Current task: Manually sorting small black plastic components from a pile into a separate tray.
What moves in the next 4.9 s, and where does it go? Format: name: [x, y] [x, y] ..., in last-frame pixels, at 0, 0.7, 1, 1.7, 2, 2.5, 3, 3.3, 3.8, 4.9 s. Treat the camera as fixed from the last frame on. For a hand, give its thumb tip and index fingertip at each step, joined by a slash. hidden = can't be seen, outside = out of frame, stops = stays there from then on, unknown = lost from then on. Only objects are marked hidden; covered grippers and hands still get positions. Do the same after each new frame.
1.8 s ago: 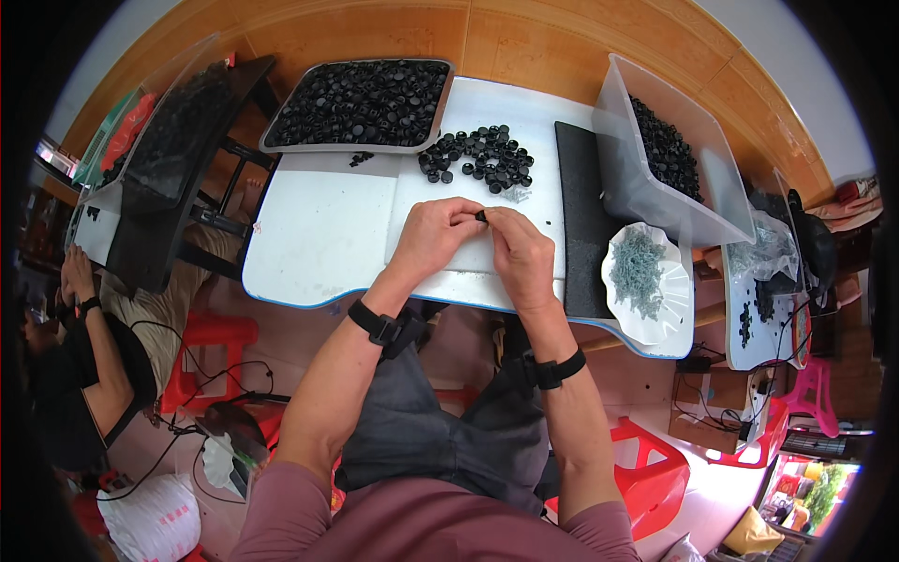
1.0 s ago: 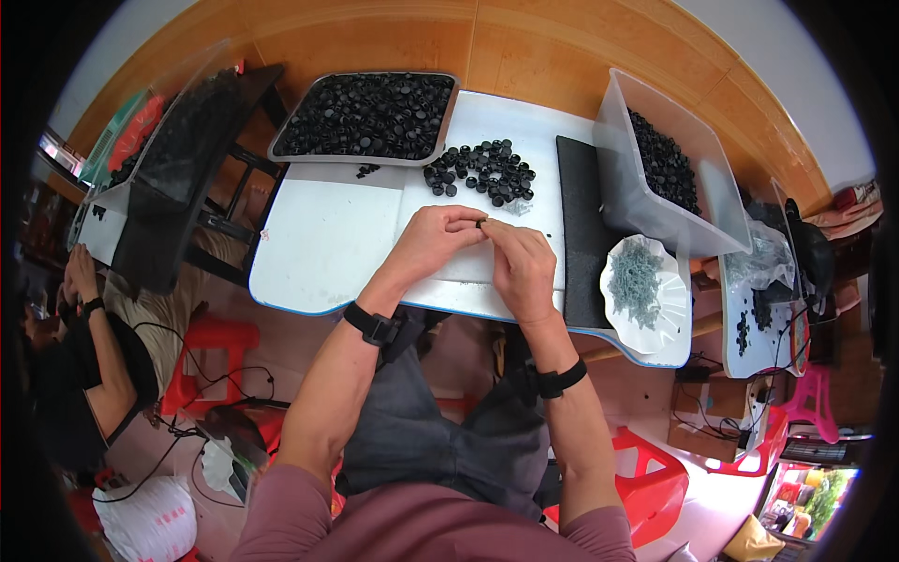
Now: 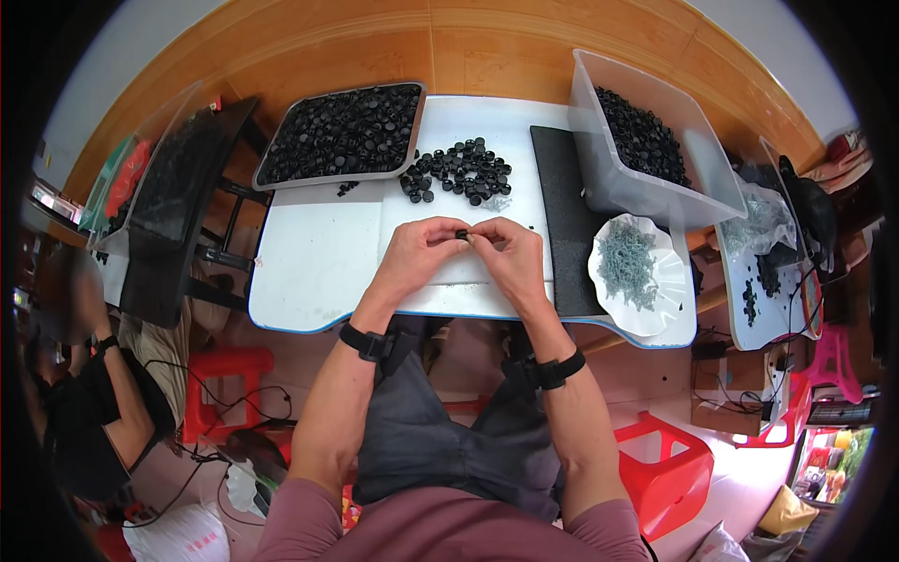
small black plastic cap: [462, 235] [464, 233] [438, 208] hidden hidden hidden hidden hidden hidden hidden
left hand: [463, 245]/[465, 227] [465, 242]/[466, 231] [444, 215]/[443, 205] [394, 142]/[370, 108] [423, 187]/[422, 165] [413, 203]/[420, 185] [414, 197]/[417, 184] [422, 176]/[415, 173] [434, 179]/[433, 180] [452, 242]/[451, 229]
right hand: [475, 236]/[473, 230] [481, 234]/[480, 229] [485, 228]/[485, 224] [484, 229]/[485, 226] [505, 217]/[508, 214] [511, 215]/[514, 210] [505, 215]/[507, 212] [502, 215]/[504, 211] [506, 214]/[509, 210] [513, 210]/[510, 203]

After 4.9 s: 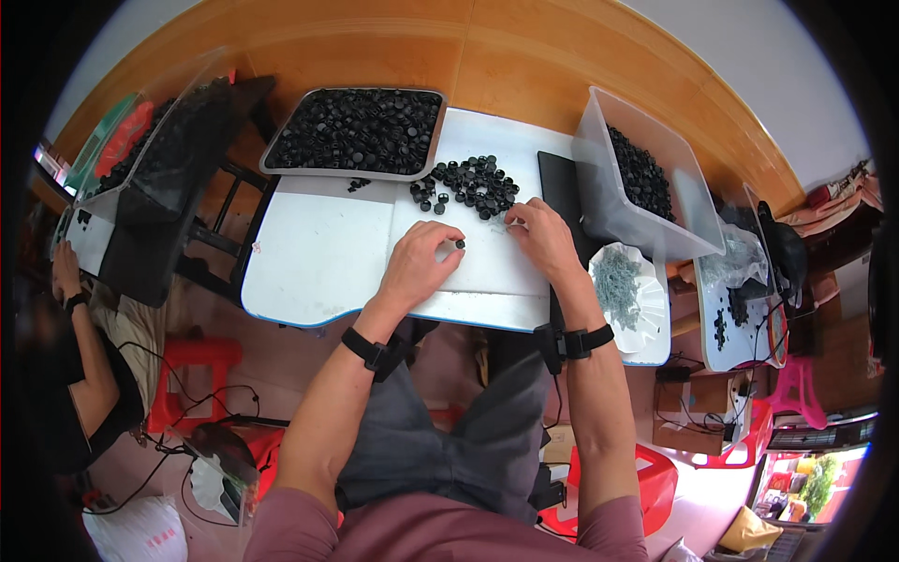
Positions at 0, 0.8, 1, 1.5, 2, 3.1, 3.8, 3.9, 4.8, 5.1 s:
small black plastic piece: [459, 243] [457, 246] [456, 247] [457, 251] [454, 249] [460, 245] [464, 244] [466, 242] [475, 232] [473, 232]
left hand: [458, 252]/[457, 239] [456, 255]/[457, 237] [455, 255]/[456, 238] [455, 256]/[457, 243] [455, 256]/[453, 239] [457, 252]/[453, 240] [453, 246]/[456, 239] [454, 245]/[456, 236] [436, 240]/[433, 226] [439, 244]/[441, 227]
right hand: [515, 228]/[512, 222] [471, 250]/[472, 237] [469, 252]/[471, 238] [465, 254]/[467, 241] [465, 249]/[465, 246] [468, 249]/[465, 241] [468, 251]/[465, 239] [468, 250]/[466, 237] [476, 237]/[479, 226] [474, 239]/[476, 228]

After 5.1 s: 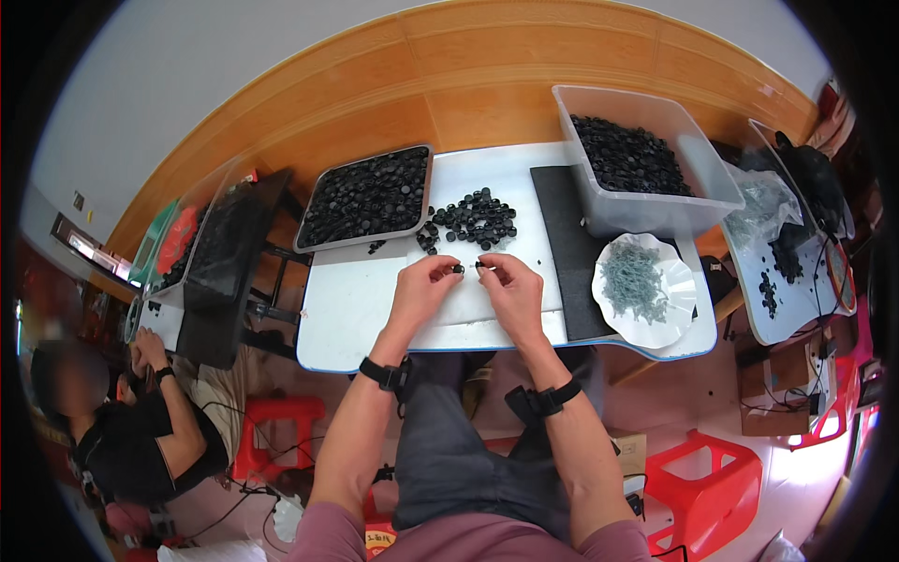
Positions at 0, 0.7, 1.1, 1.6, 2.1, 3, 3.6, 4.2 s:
right hand: [479, 270]/[480, 259] [474, 276]/[473, 264] [473, 277]/[470, 265] [475, 277]/[474, 271] [477, 277]/[474, 272] [479, 281]/[473, 273] [477, 285]/[469, 277] [468, 289]/[457, 273]

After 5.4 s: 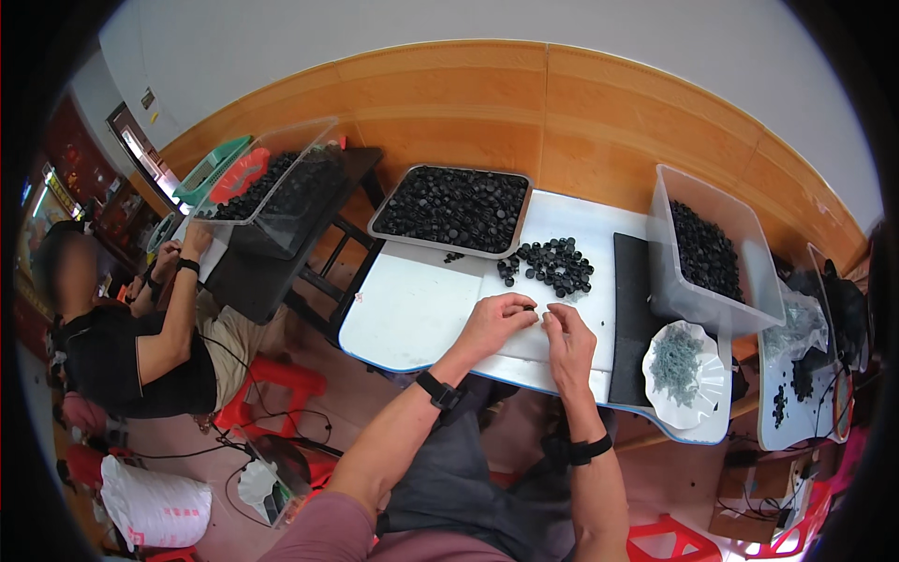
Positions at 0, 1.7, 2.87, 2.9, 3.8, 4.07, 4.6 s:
left hand: [531, 315]/[533, 308] [507, 263]/[512, 261] [543, 315]/[542, 306] stops
right hand: [548, 315]/[551, 308] [548, 313]/[547, 309] [577, 309]/[579, 306] [577, 309]/[579, 306] [554, 309]/[558, 304] stops

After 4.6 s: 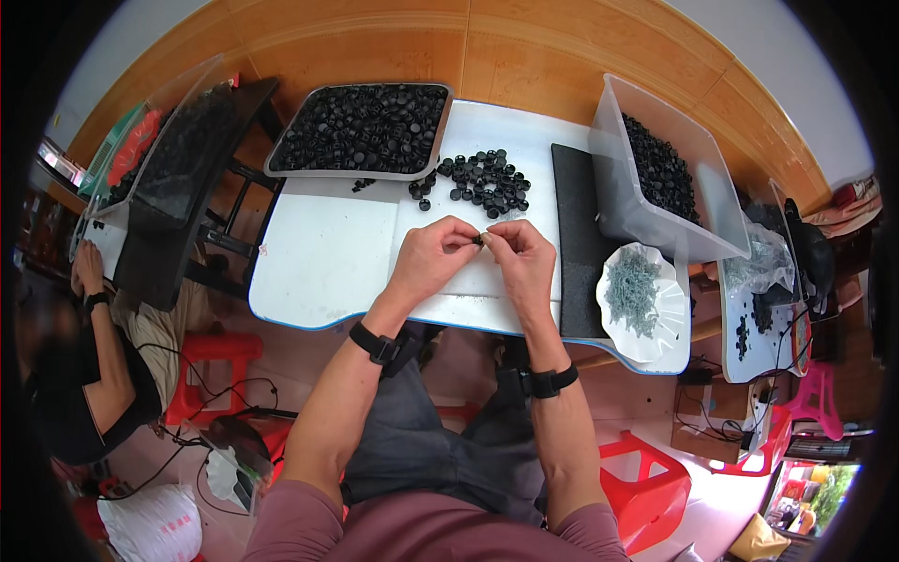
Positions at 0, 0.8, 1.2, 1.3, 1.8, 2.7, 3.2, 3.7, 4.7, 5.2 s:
small black plastic cap: [424, 205] [424, 205] [424, 205] [424, 205] [424, 205] [424, 205] [424, 205] [438, 215] [467, 236] [468, 238]
left hand: [475, 246]/[473, 235] [470, 240]/[466, 231] [472, 244]/[472, 227] [473, 245]/[473, 226] [469, 240]/[473, 226] [469, 240]/[473, 231] [467, 238]/[471, 231] [451, 226]/[442, 205] [463, 245]/[459, 226] [468, 247]/[465, 227]

